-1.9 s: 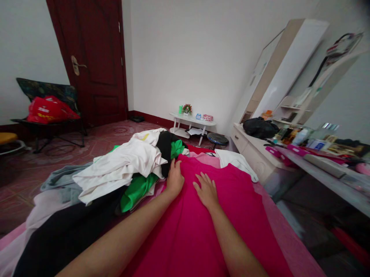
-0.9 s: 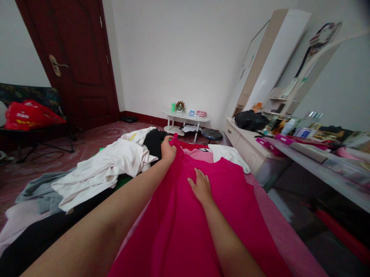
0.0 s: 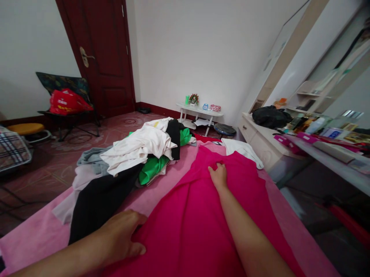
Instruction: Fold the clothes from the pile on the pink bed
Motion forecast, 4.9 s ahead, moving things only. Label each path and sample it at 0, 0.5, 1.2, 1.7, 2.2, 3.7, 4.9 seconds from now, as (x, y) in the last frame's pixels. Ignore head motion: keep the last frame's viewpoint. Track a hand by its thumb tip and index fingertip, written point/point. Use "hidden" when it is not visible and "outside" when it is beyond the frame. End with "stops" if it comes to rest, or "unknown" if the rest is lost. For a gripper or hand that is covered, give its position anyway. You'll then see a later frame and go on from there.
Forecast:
magenta buttoned top: (202, 219) (222, 215) (224, 197) (227, 192) (221, 184) (233, 206) (222, 223)
left hand: (142, 246)/(146, 229) outside (214, 193)/(217, 178) (218, 195)/(218, 183) (219, 194)/(217, 183) (218, 197)/(219, 185) (225, 167)/(221, 165)
right hand: (211, 165)/(213, 163) (224, 145)/(225, 146) (228, 163)/(232, 155) (224, 155)/(220, 150) (212, 142)/(211, 144) unknown

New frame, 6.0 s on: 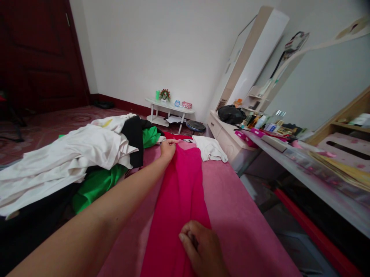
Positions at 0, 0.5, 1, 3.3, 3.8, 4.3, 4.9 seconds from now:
magenta buttoned top: (178, 208) (177, 216) (177, 213) (189, 211) (189, 201) (189, 194) (189, 192)
left hand: (176, 142)/(177, 143) (171, 159)/(170, 154) (174, 151)/(173, 149) (209, 140)/(208, 140) unknown
right hand: (182, 234)/(181, 239) (189, 229)/(184, 222) (194, 225)/(188, 224) unknown

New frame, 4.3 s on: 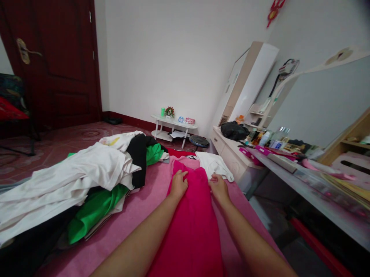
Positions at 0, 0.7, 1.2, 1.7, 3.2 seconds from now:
magenta buttoned top: (192, 219) (192, 217) (189, 219) (187, 224) outside
left hand: (186, 180)/(188, 172) (182, 177)/(180, 168) (177, 171)/(176, 166) unknown
right hand: (209, 180)/(212, 176) (208, 175)/(208, 175) (203, 172)/(203, 172) (201, 176)/(199, 174) unknown

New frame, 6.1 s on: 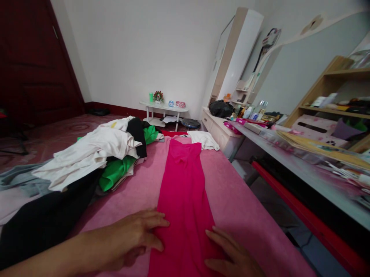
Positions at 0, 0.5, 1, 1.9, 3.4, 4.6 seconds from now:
magenta buttoned top: (183, 204) (180, 205) (186, 177) (184, 177) (184, 171) (179, 198)
left hand: (142, 251)/(164, 250) outside (175, 155)/(171, 150) (171, 157)/(178, 149) (171, 168)/(178, 161) (151, 209)/(158, 213)

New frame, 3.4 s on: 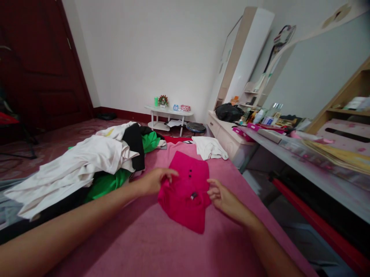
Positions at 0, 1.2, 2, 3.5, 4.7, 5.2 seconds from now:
magenta buttoned top: (187, 189) (179, 230) (179, 221) (181, 219) (178, 194) (181, 192)
left hand: (171, 186)/(180, 177) (143, 245)/(150, 254) (189, 170)/(191, 167) (194, 175)/(192, 178) (162, 176)/(157, 168) (163, 193)/(162, 179)
right hand: (213, 197)/(207, 181) (223, 235)/(212, 240) (205, 173)/(202, 171) (209, 176)/(208, 176) (198, 181)/(200, 180) (202, 190)/(204, 184)

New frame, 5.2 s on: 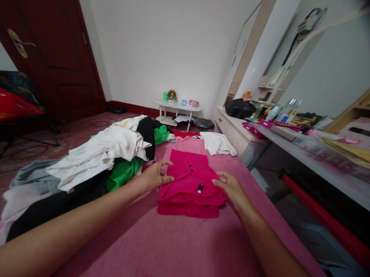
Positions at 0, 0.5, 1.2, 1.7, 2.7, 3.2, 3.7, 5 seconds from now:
magenta buttoned top: (190, 183) (191, 184) (195, 179) (220, 131) (213, 143) stops
white shirt: (99, 152) (99, 152) (99, 152) (99, 152) (99, 152) (99, 152) (99, 152) (177, 175)
left hand: (174, 182)/(172, 169) (176, 195)/(176, 180) (177, 179)/(184, 179) (181, 182)/(188, 180) (181, 182)/(187, 181) (185, 184)/(190, 177) (163, 205)/(176, 191) (218, 208)/(221, 199)

